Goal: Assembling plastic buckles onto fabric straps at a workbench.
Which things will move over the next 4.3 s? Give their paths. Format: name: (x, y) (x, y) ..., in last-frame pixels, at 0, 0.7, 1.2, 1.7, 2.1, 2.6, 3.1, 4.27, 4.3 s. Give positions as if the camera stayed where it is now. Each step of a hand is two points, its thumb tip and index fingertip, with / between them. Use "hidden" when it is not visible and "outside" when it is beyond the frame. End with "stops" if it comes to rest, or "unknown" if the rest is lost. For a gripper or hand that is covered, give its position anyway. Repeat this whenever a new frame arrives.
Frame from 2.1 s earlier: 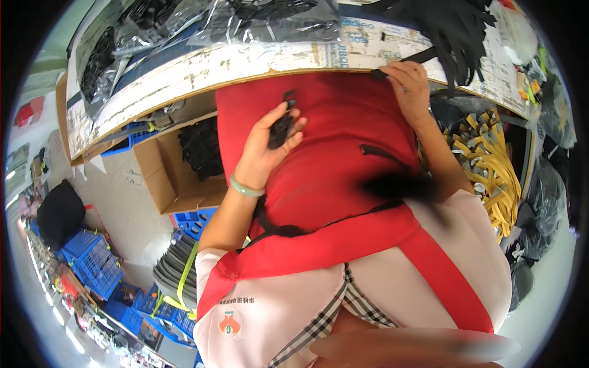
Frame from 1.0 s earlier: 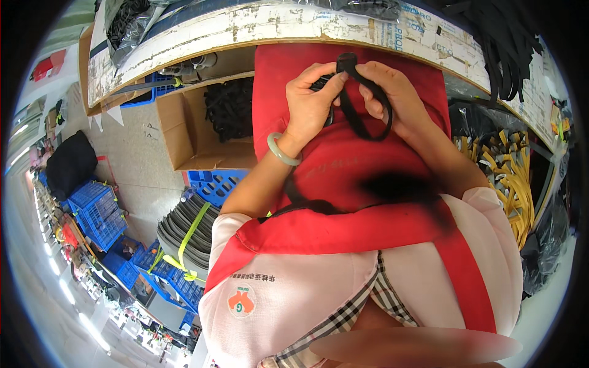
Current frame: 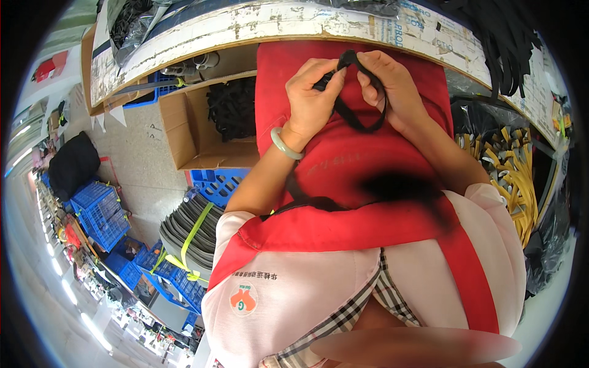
black fabric strap: (372, 127) (360, 114) (357, 109) (298, 74) (300, 69) (308, 69) hidden hidden hidden
black plastic buckle: (348, 58) (346, 61) (340, 74) (341, 74) (343, 75) (321, 93) hidden hidden hidden
handful of black plastic buckles: (322, 84) (326, 85) (323, 99) (322, 108) (323, 109) (295, 125) (257, 118) (332, 82) (332, 82)
left hand: (342, 74)/(342, 64) (340, 77)/(342, 67) (332, 68)/(341, 76) (336, 70)/(341, 70) (338, 74)/(340, 71) (312, 95)/(316, 91) (284, 123)/(246, 77) (339, 62)/(347, 59) (338, 61)/(345, 58)
right hand: (364, 56)/(362, 65) (361, 58)/(357, 50) (351, 75)/(348, 67) (363, 83)/(362, 86) (360, 87)/(367, 92) (330, 78)/(329, 88) (293, 107)/(295, 108) (349, 58)/(346, 67) (355, 58)/(352, 64)

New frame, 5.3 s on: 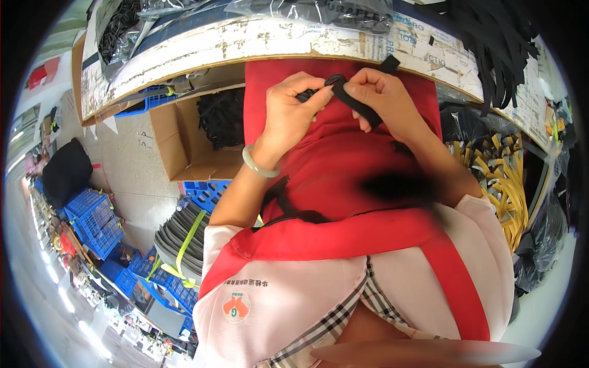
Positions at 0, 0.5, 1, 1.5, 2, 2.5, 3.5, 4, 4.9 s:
black fabric strap: (372, 118) (366, 117) (359, 113) (340, 112) (340, 105) (311, 110) hidden hidden hidden
black plastic buckle: (335, 82) (331, 81) (331, 82) (327, 97) (329, 90) (304, 131) hidden hidden hidden
black plastic buckle: hidden hidden hidden hidden hidden hidden (307, 120) (322, 105) (322, 82)
handful of black plastic buckles: (306, 95) (304, 97) (306, 101) (311, 118) (315, 119) (277, 144) (290, 140) (307, 131) (304, 110)
left hand: (329, 92)/(328, 89) (328, 97)/(325, 90) (326, 97)/(324, 91) (316, 89)/(327, 94) (325, 94)/(327, 88) (291, 125)/(296, 122) (289, 110)/(317, 103) (317, 107)/(324, 116) (322, 94)/(328, 89)
right hand: (350, 87)/(350, 95) (346, 84)/(346, 91) (345, 81)/(341, 80) (335, 93)/(330, 86) (340, 97)/(340, 84) (326, 87)/(325, 97) (322, 118)/(319, 113) (389, 44)/(374, 31) (340, 86)/(337, 99)

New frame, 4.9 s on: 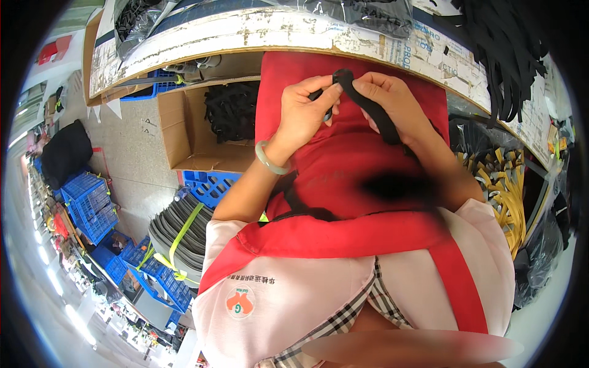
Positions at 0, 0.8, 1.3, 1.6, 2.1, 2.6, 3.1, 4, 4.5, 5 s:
black fabric strap: (380, 118) (356, 103) (345, 96) (337, 103) (328, 94) (231, 104) hidden hidden hidden hidden
black fabric strap: hidden hidden hidden hidden hidden hidden hidden (431, 126) (391, 125) (384, 126)
black plastic buckle: (342, 77) (346, 87) (342, 84) (337, 89) (328, 95) (197, 131) hidden hidden hidden hidden
black plastic buckle: hidden hidden hidden hidden hidden hidden (293, 82) (345, 74) (358, 75) (341, 84)
handful of black plastic buckles: (321, 103) (328, 110) (325, 111) (321, 114) (308, 118) (172, 157) (296, 106) (335, 105) (324, 118) (326, 109)
left hand: (341, 89)/(347, 85) (336, 82)/(344, 83) (335, 86)/(339, 81) (331, 89)/(334, 83) (320, 97)/(324, 91) (165, 140)/(171, 132) (302, 83)/(303, 77) (344, 83)/(348, 89) (338, 91)/(344, 83) (342, 90)/(342, 89)
right hand: (360, 83)/(355, 95) (360, 90)/(355, 76) (355, 80)/(354, 71) (342, 103)/(341, 88) (344, 85)/(339, 96) (417, 45)/(419, 40) (497, 67)/(504, 68) (427, 74)/(421, 71) (367, 82)/(363, 93) (369, 78)/(363, 87)

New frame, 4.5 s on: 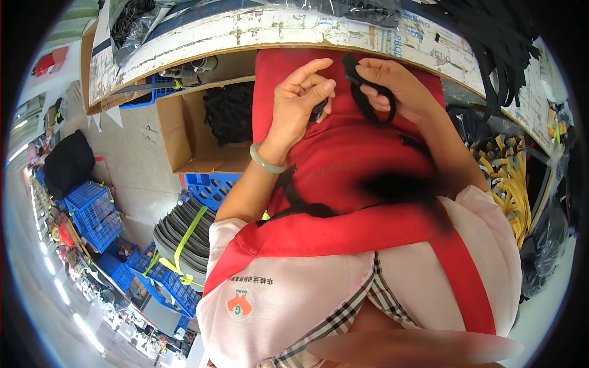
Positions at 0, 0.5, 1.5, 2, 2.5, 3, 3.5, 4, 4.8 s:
black fabric strap: (387, 112) (379, 114) (361, 91) (356, 94) (355, 96) (336, 87) (321, 81) (309, 91) hidden
black plastic buckle: (350, 64) (334, 76) (343, 75) (331, 60) (333, 58) (325, 77) (309, 66) (307, 83) hidden
handful of black plastic buckles: (318, 109) (321, 101) hidden hidden hidden hidden (299, 97) (283, 103) hidden
left hand: (331, 81)/(336, 74) (336, 81)/(335, 81) (340, 83)/(336, 79) (328, 74)/(322, 71) (329, 71)/(324, 68) (316, 71)/(325, 73) (305, 69)/(308, 68) (302, 90)/(303, 82) (293, 81)/(302, 71)
right hand: (359, 71)/(356, 82) (360, 67)/(356, 77) (356, 69)/(350, 69) (343, 49)/(335, 43) (339, 50)/(331, 40) (335, 73)/(331, 70) (326, 78)/(336, 77) (317, 72)/(316, 83) (315, 92)/(314, 101)

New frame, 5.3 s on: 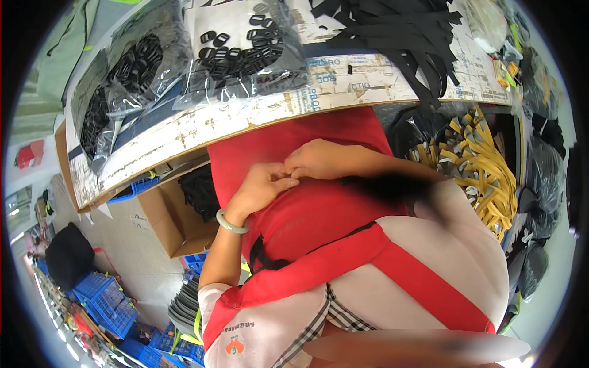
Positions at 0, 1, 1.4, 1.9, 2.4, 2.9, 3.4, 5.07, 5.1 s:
black fabric strap: hidden (324, 57) (311, 158) (305, 158) (304, 167) (296, 155) (289, 159) hidden hidden
black plastic buckle: (261, 165) (288, 141) (267, 130) (263, 133) (263, 136) (267, 138) (265, 145) hidden hidden
black plastic buckle: hidden hidden (251, 156) (253, 163) (255, 164) (249, 165) (247, 166) (220, 176) (223, 175)
left hand: (294, 179)/(296, 174) (282, 142)/(289, 149) (268, 141)/(272, 136) (265, 143)/(262, 136) (266, 145)/(263, 137) (264, 151)/(268, 146) (261, 148)/(263, 142) (226, 176)/(229, 163) (229, 174)/(232, 161)
right hand: (295, 176)/(293, 174) (328, 62)/(318, 53) (282, 136)/(285, 145) (278, 127)/(277, 137) (274, 132)/(272, 141) (272, 137)/(268, 137) (277, 149)/(277, 140) (325, 108)/(318, 92) (325, 109)/(318, 95)

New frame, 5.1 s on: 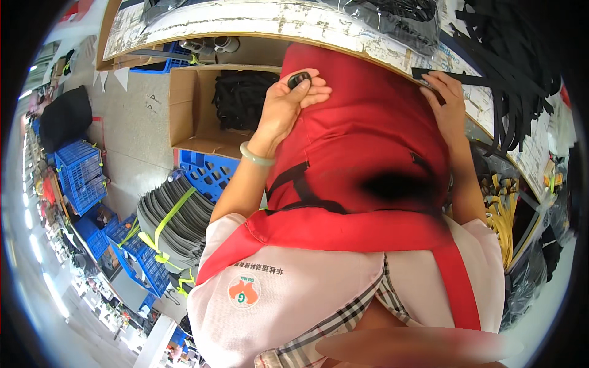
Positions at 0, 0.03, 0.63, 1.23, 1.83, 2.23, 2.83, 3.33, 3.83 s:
black fabric strap: (465, 79) (466, 81) (475, 92) (392, 105) (397, 122) (395, 105) (359, 100) (230, 99) hidden
black plastic buckle: (298, 80) (303, 81) (333, 84) (346, 71) (354, 83) (355, 80) (355, 83) (195, 91) hidden
left hand: (306, 83)/(314, 73) (311, 83)/(319, 74) (330, 83)/(336, 90) (333, 65)/(345, 79) (352, 75)/(361, 96) (345, 79)/(354, 77) (350, 90)/(352, 81) (192, 108)/(186, 95) outside
right hand: (427, 89)/(431, 73) (427, 88)/(430, 75) (434, 89)/(433, 80) (369, 74)/(363, 74) (362, 83)/(358, 87) (367, 82)/(365, 73) (369, 79)/(362, 81) (397, 62)/(393, 63) (416, 67)/(416, 66)

